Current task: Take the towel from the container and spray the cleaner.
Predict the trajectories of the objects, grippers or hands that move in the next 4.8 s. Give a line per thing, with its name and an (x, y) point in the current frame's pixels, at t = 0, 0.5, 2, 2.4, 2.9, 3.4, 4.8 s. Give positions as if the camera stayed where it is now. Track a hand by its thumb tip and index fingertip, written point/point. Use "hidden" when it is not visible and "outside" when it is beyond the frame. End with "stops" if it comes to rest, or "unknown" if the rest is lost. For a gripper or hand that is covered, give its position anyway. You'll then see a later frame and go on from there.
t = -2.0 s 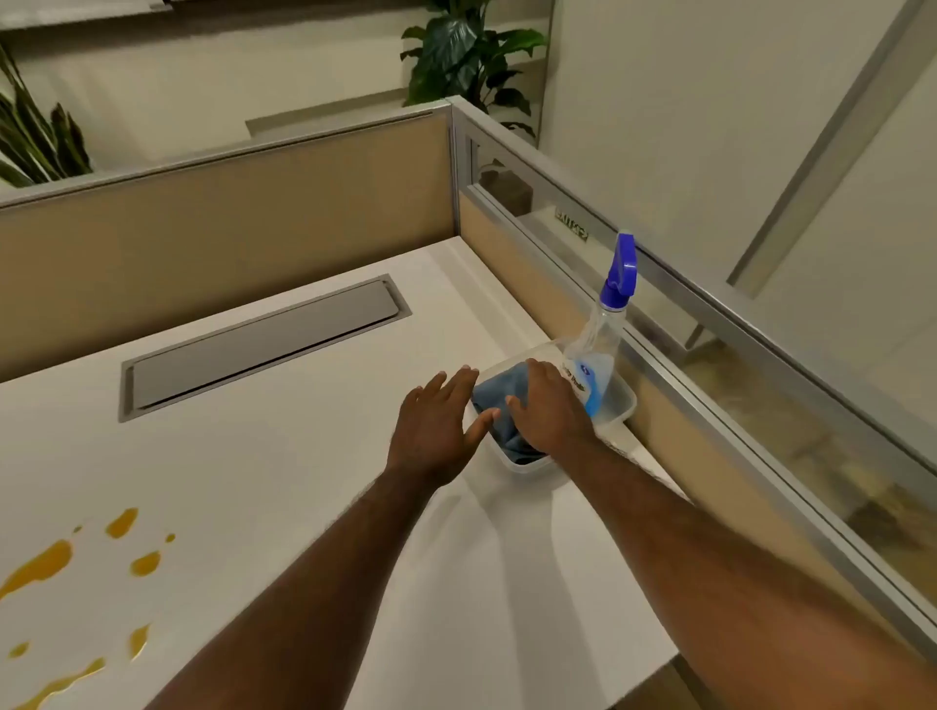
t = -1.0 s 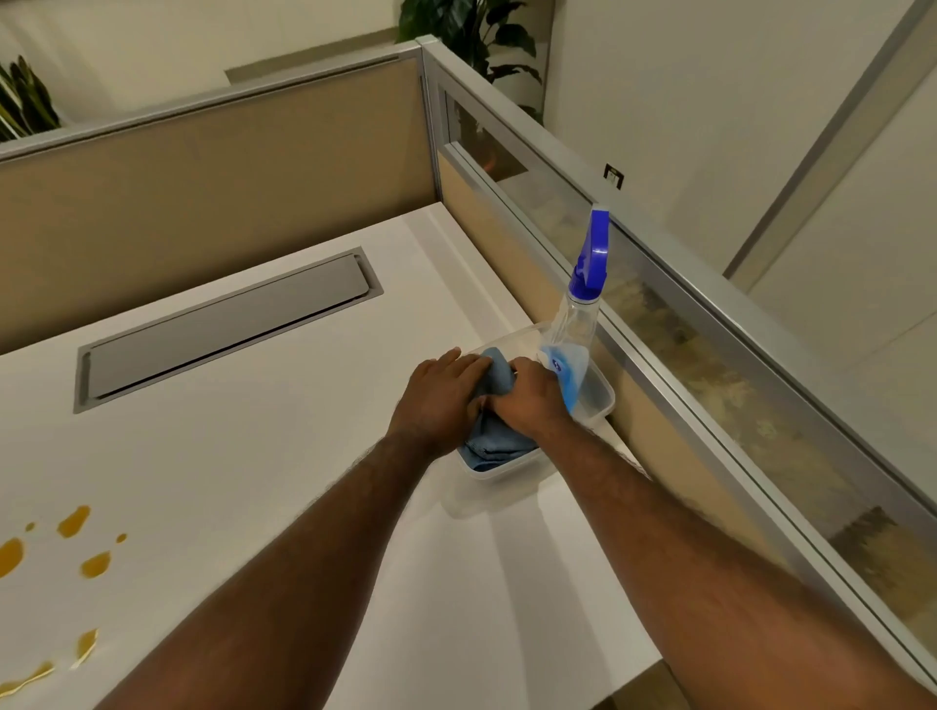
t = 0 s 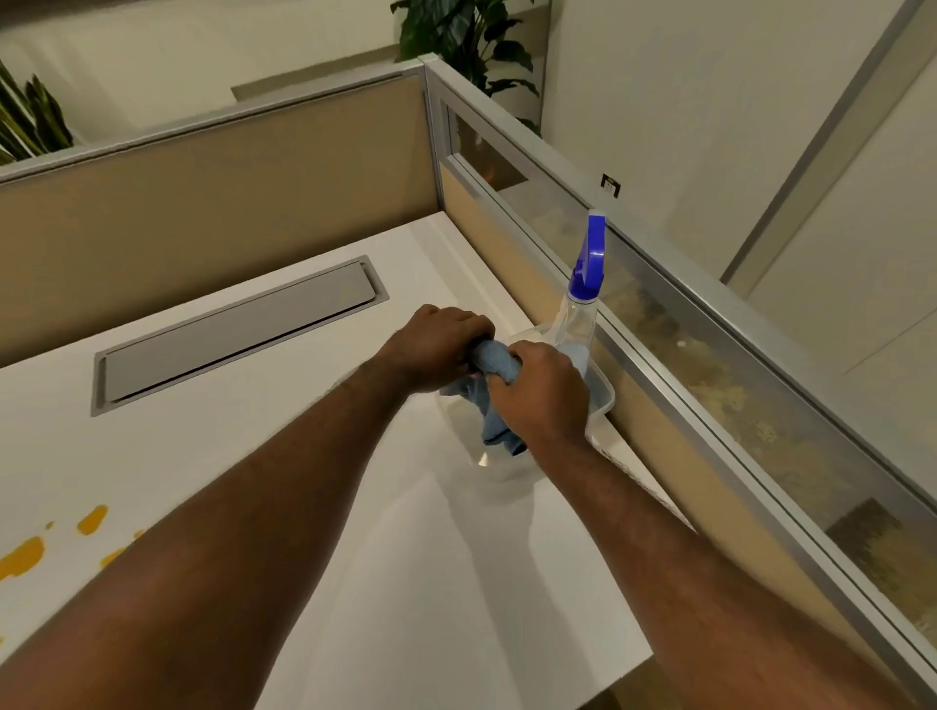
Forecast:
blue microfiber towel: (492, 388) (378, 368) (254, 378) (240, 339) (203, 287) (143, 292) (143, 310)
spray bottle of blue cleaner: (577, 322) (577, 322) (567, 328) (529, 342) (367, 376) (325, 399) (322, 412)
left hand: (484, 366)/(493, 336) (308, 374)/(336, 315) (184, 328)/(216, 326) (171, 287)/(199, 283) (137, 237)/(160, 224) (76, 240)/(99, 220) (74, 262)/(104, 245)
right hand: (489, 364)/(516, 349) (373, 307)/(399, 284) (546, 257)/(565, 252) (467, 254)/(480, 250) (222, 249)/(261, 259) (166, 270)/(210, 288) (186, 293)/(210, 308)

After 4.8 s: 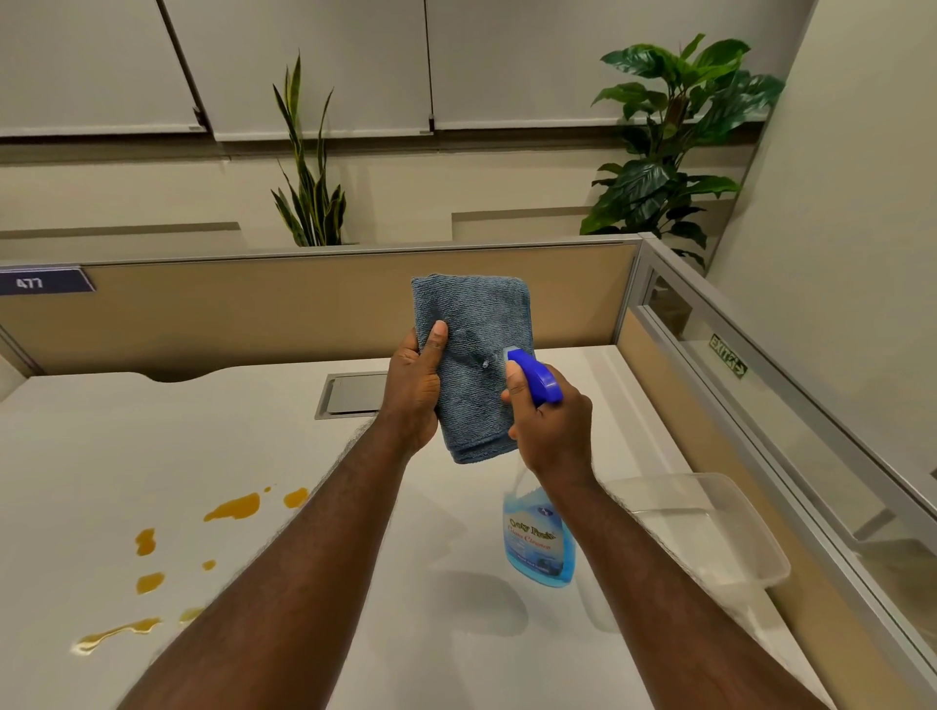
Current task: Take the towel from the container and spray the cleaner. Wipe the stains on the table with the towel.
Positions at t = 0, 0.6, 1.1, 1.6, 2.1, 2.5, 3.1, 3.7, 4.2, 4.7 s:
blue microfiber towel: (474, 366) (459, 372) (447, 400) (440, 429) (386, 502) (303, 656) (128, 655) (341, 514) (350, 521) (230, 502)
spray bottle of blue cleaner: (536, 477) (540, 468) (535, 502) (531, 505) (530, 517) stops
left hand: (441, 326)/(452, 319) (420, 337)/(426, 329) (409, 368)/(418, 362) (403, 394)/(414, 388) (326, 471)/(347, 454) (210, 607)/(258, 575) outside/(24, 596) (27, 657)/(23, 603) (14, 651)/(23, 602) (8, 648)/(12, 597)
right hand: (513, 364)/(513, 377) (539, 381)/(538, 383) (522, 425)/(534, 427) (495, 446)/(547, 424) (446, 513)/(469, 476) (333, 573)/(293, 603) (162, 595)/(152, 590) (315, 511)/(335, 510) (299, 506)/(336, 482) (168, 503)/(203, 470)

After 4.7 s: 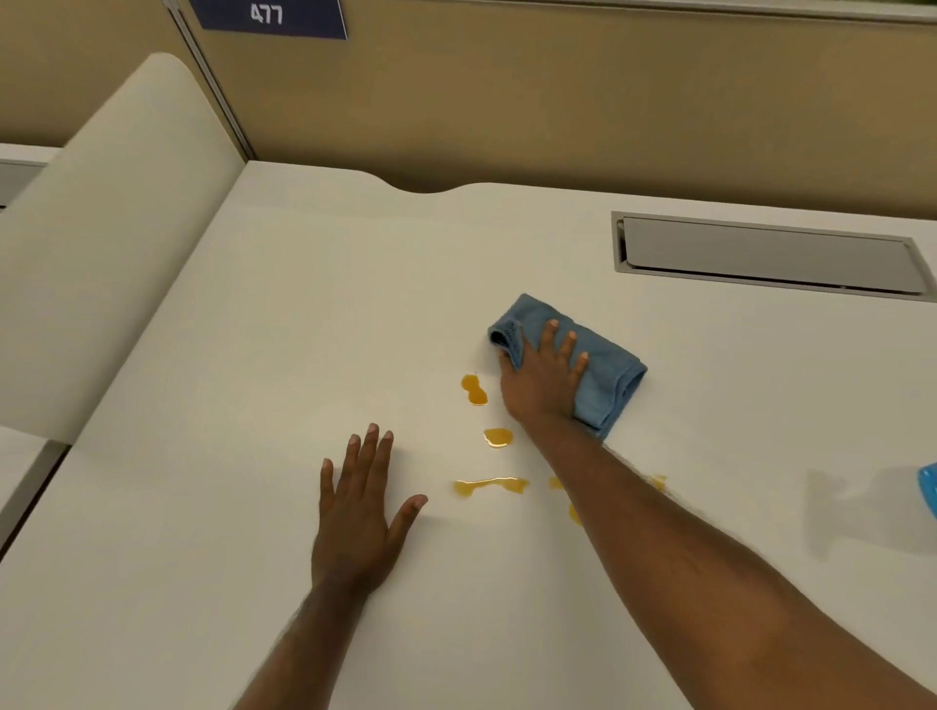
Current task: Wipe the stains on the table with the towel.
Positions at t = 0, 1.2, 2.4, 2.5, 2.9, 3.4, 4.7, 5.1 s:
blue microfiber towel: (571, 365) (492, 471) (615, 487) (680, 496) (632, 521) (468, 448) (757, 519) (655, 553)
left hand: (414, 489)/(386, 432) (387, 503)/(373, 442) (411, 499)/(408, 438) (412, 500)/(409, 439) (409, 499)/(404, 438) (384, 495)/(362, 431) (394, 497)/(377, 433) (393, 502)/(379, 437)
right hand: (500, 352)/(526, 319) (466, 536)/(443, 490) (603, 527)/(589, 474) (655, 521)/(657, 466) (575, 501)/(629, 467) (394, 484)/(410, 414) (693, 486)/(757, 469) (586, 515)/(643, 485)

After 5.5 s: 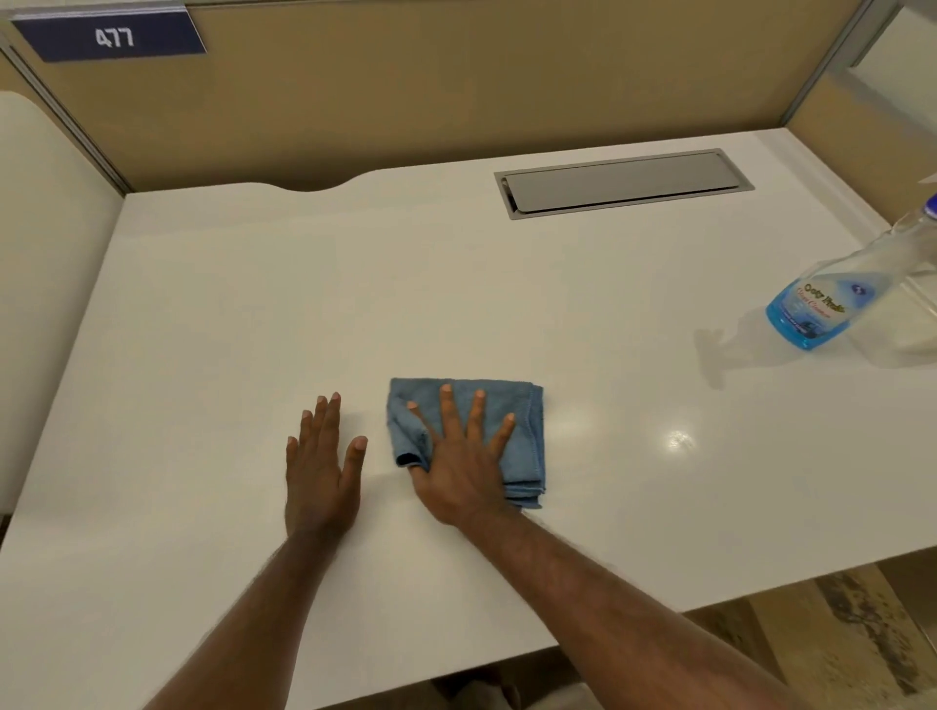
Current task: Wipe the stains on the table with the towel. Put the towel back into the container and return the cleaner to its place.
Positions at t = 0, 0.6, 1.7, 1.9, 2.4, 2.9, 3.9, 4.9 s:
blue microfiber towel: (468, 439) (418, 431) (877, 423) outside outside outside outside (934, 281)
left hand: (356, 437)/(331, 397) (294, 395)/(370, 400) (782, 388)/(815, 371) (862, 370)/(879, 379) outside outside outside outside/(915, 264)
right hand: (409, 457)/(415, 398) (435, 369)/(406, 384) (927, 387)/(897, 371) outside outside outside outside/(927, 238) (927, 312)/(903, 268)

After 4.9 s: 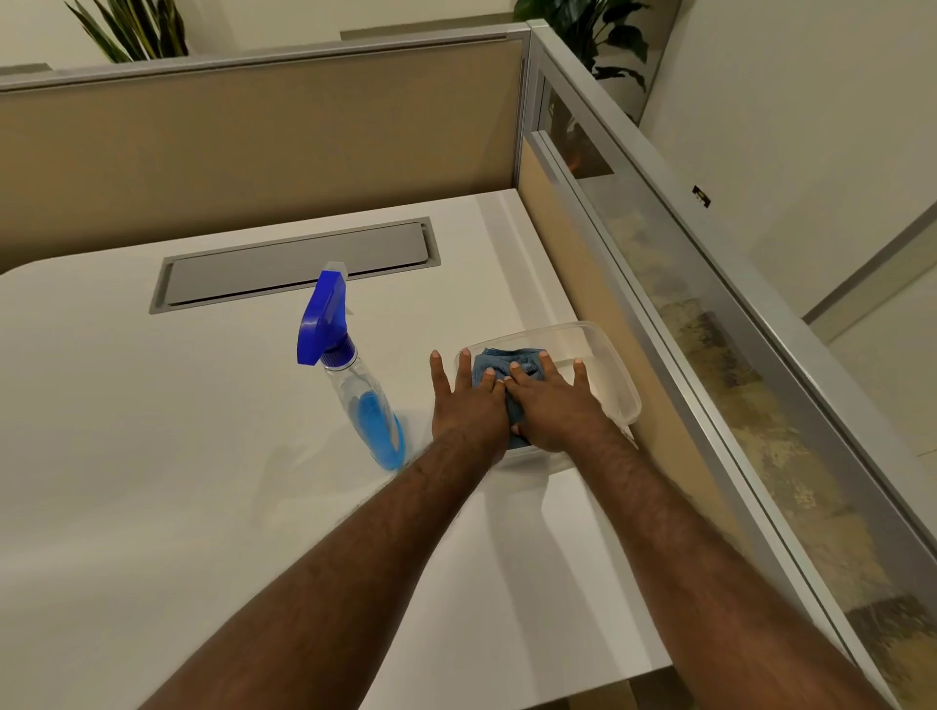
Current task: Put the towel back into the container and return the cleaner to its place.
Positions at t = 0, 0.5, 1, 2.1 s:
spray bottle of blue cleaner: (359, 386) (359, 386) (358, 379) (616, 331)
left hand: (527, 429)/(503, 369) (490, 434)/(481, 377) (372, 534)/(339, 479) (372, 514)/(338, 458)
right hand: (505, 427)/(501, 371) (504, 382)/(506, 338) (302, 406)/(358, 353) (584, 332)/(623, 313)

